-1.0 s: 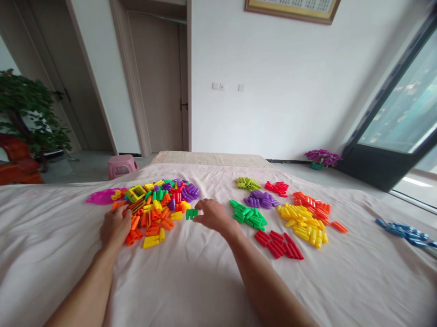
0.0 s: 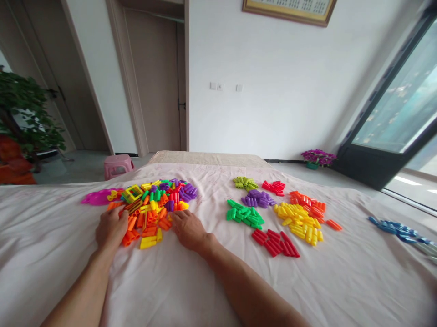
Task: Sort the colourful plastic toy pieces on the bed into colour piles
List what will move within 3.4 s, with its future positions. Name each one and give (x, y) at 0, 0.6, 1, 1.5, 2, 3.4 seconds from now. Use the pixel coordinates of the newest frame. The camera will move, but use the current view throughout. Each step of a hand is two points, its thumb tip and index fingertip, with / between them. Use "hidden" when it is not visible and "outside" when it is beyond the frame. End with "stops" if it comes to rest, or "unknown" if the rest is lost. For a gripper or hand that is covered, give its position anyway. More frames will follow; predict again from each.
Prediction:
yellow plastic toy piece: (188, 213) (204, 211) (278, 209) hidden hidden hidden
right hand: (172, 228)/(168, 218) (203, 214)/(202, 211) (278, 210)/(278, 207) (227, 212)/(222, 207) (186, 209)/(185, 205) (297, 205)/(298, 205)

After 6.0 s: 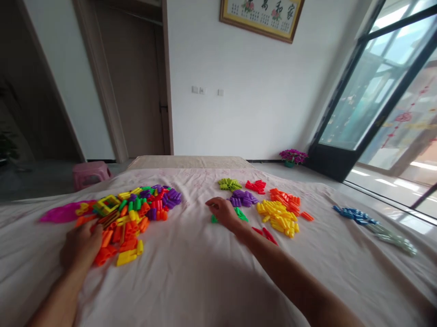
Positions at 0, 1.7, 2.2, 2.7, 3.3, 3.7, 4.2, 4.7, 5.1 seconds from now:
orange plastic toy piece: (163, 215) (285, 193) hidden hidden hidden hidden hidden hidden hidden
right hand: (212, 207)/(206, 204) (281, 190)/(280, 192) (235, 208)/(238, 200) (225, 213)/(226, 203) (163, 220)/(161, 210) (167, 218)/(164, 216) (161, 226)/(159, 213) unknown

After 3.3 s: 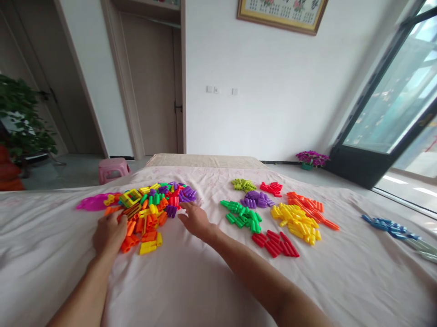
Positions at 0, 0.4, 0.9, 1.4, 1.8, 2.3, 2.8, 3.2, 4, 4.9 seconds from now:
purple plastic toy piece: hidden hidden hidden (190, 192) (190, 192) (190, 192) (193, 192) (214, 191) hidden hidden
purple plastic toy piece: hidden hidden hidden hidden hidden hidden hidden (193, 197) (193, 197) (207, 195)

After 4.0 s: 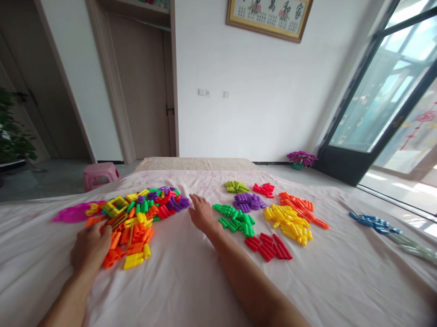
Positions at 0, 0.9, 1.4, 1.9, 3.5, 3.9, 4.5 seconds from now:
purple plastic toy piece: (184, 202) (199, 199) hidden hidden hidden hidden hidden
right hand: (192, 209)/(190, 195) (200, 202)/(197, 195) (245, 192)/(244, 185) (185, 213)/(182, 200) (190, 211)/(182, 204) (176, 221)/(170, 215) (192, 208)/(187, 208)

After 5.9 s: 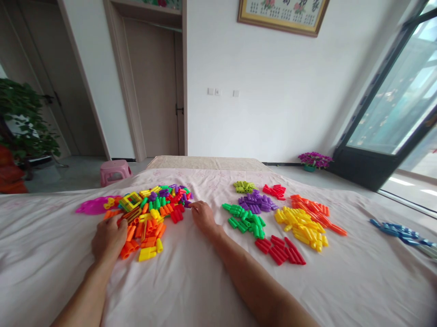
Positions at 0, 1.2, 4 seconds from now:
right hand: (194, 208)/(187, 207) (237, 193)/(233, 185) (243, 204)/(239, 198)

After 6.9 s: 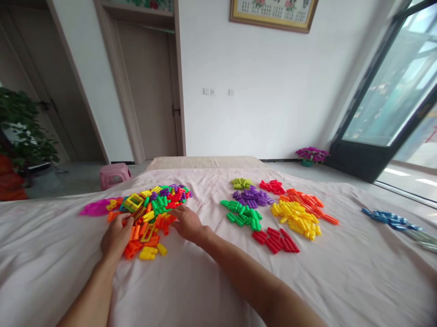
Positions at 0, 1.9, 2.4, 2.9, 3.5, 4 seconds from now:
right hand: (172, 224)/(168, 215) (169, 227)/(166, 221) (197, 225)/(191, 217) unknown

